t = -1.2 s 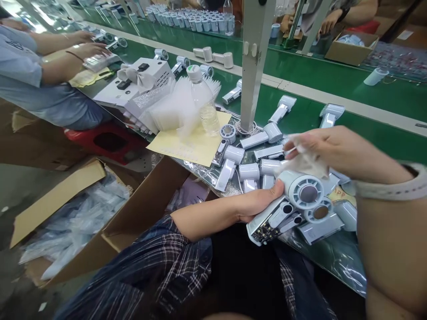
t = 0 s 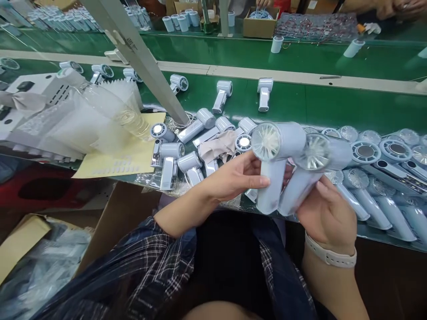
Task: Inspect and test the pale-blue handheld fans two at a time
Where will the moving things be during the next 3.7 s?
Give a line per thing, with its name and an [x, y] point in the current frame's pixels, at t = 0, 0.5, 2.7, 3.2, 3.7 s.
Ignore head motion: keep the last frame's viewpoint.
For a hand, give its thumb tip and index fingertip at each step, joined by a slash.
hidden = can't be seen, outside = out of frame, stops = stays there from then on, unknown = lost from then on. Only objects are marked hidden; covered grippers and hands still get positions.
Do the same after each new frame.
pale-blue handheld fan: [275, 160] [256, 150] [166, 122] [71, 161] hidden
pale-blue handheld fan: [310, 167] [300, 160] hidden hidden [280, 169]
left hand: [275, 182]/[278, 160] [254, 159]/[260, 142] [145, 106]/[186, 107] [174, 127]/[186, 100] unknown
right hand: [314, 176]/[300, 164] [308, 160]/[288, 157] unknown

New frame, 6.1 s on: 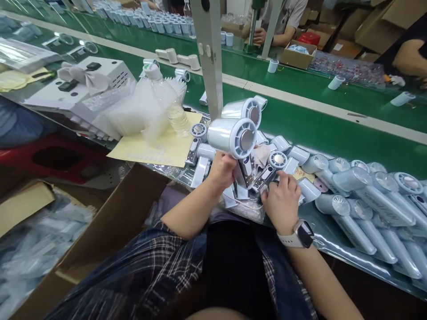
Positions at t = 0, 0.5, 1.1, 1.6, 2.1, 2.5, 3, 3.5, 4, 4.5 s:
pale-blue handheld fan: [235, 151] [224, 148] [218, 149] [229, 164] [247, 161] [271, 166] [272, 170] [266, 168] [265, 166] [258, 167]
pale-blue handheld fan: [247, 116] [246, 136] [239, 139] [252, 146] [301, 169] [318, 184] [312, 184] [309, 188] [301, 183] [297, 182]
white charging cable: [248, 201] [241, 202] [243, 195] [249, 196] [257, 205] stops
left hand: [224, 156]/[250, 152] [200, 143]/[238, 159] [196, 140]/[232, 159] [203, 165]/[240, 171] [254, 171]/[258, 165] [282, 193]/[271, 173] [283, 198]/[275, 176] [274, 186]/[267, 173] [272, 185]/[267, 176] [265, 188]/[261, 176]
right hand: [266, 190]/[265, 192] [242, 197]/[243, 207] [247, 191]/[246, 206] [254, 188]/[251, 204] [280, 191]/[285, 179] [301, 201]/[299, 187] [296, 200]/[297, 186] [296, 196]/[293, 186] [293, 193]/[288, 183] [287, 190]/[283, 182]

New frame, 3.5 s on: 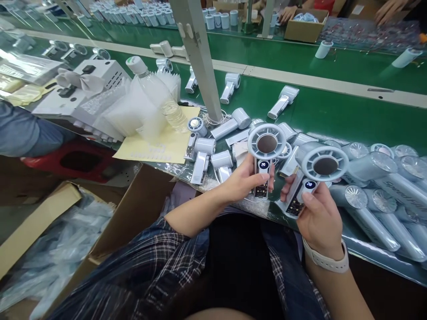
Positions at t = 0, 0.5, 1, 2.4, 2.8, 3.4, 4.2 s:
pale-blue handheld fan: [265, 158] [263, 155] [254, 157] [225, 186] [237, 166] [317, 172] [295, 156]
pale-blue handheld fan: [315, 178] [306, 173] [301, 171] [244, 189] [263, 153] [356, 190] [344, 174]
whitish wiping cloth: [240, 151] [240, 151] hidden [235, 164] [247, 153] [262, 140] [262, 140]
left hand: [272, 178]/[266, 164] [270, 177]/[266, 167] [261, 180]/[260, 167] [225, 162]/[234, 190] [226, 176]/[245, 185] [308, 188]/[319, 169] [300, 152]/[301, 146]
right hand: [299, 187]/[297, 177] [296, 184]/[290, 173] [289, 181]/[285, 173] [217, 145]/[222, 155] unknown

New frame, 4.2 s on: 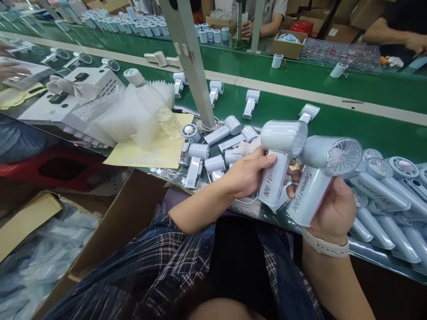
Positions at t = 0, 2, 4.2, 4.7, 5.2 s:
pale-blue handheld fan: [279, 158] [280, 173] hidden hidden hidden
pale-blue handheld fan: [320, 173] [334, 172] hidden hidden hidden
pale-blue handheld fan: [251, 102] [251, 102] [195, 133] [204, 136] [211, 139]
pale-blue handheld fan: [307, 115] [307, 115] [219, 125] [224, 125] [236, 130]
white charging cable: [246, 202] [246, 202] [246, 202] [241, 194] [227, 187]
left hand: [282, 155]/[284, 150] [293, 204]/[286, 135] [186, 134]/[212, 142] [170, 128]/[217, 136] [180, 138]/[227, 150]
right hand: [334, 171]/[307, 162] [333, 190]/[355, 148] unknown

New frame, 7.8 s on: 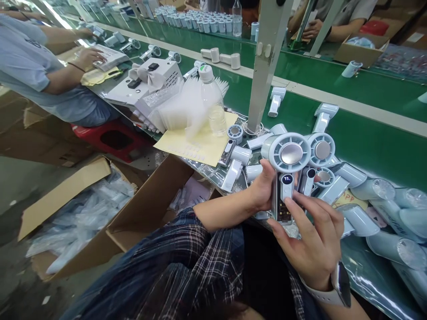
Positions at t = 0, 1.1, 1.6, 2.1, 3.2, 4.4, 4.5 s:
pale-blue handheld fan: hidden [385, 186] outside [328, 168] [308, 148] [421, 244] [407, 236]
pale-blue handheld fan: [324, 116] [324, 116] [383, 106] [309, 167] [281, 155] [366, 207] [363, 206]
right hand: [271, 214]/[284, 196] [361, 207]/[349, 196] outside/[404, 232] [319, 202]/[315, 201] [289, 204]/[283, 222] [388, 259]/[368, 232] [376, 251]/[362, 228]

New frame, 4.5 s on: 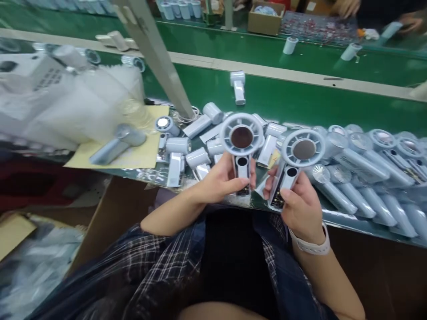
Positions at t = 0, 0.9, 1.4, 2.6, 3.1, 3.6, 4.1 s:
pale-blue handheld fan: [296, 164] [274, 163] [273, 164] [273, 164] [276, 162] [280, 170] [285, 166]
pale-blue handheld fan: [242, 153] [222, 153] [220, 147] [225, 158] [215, 159] [235, 159] [236, 162]
left hand: [253, 183]/[248, 165] [239, 178]/[235, 162] [237, 169]/[235, 158] [225, 157]/[233, 156] [233, 177]/[243, 166] [235, 168]/[244, 159] [240, 183]/[234, 164]
right hand: [279, 185]/[275, 172] [263, 180]/[257, 170] [265, 174]/[259, 170] [284, 163]/[262, 164] [281, 165]/[264, 162] [291, 166]/[270, 171] [288, 164]/[280, 160]

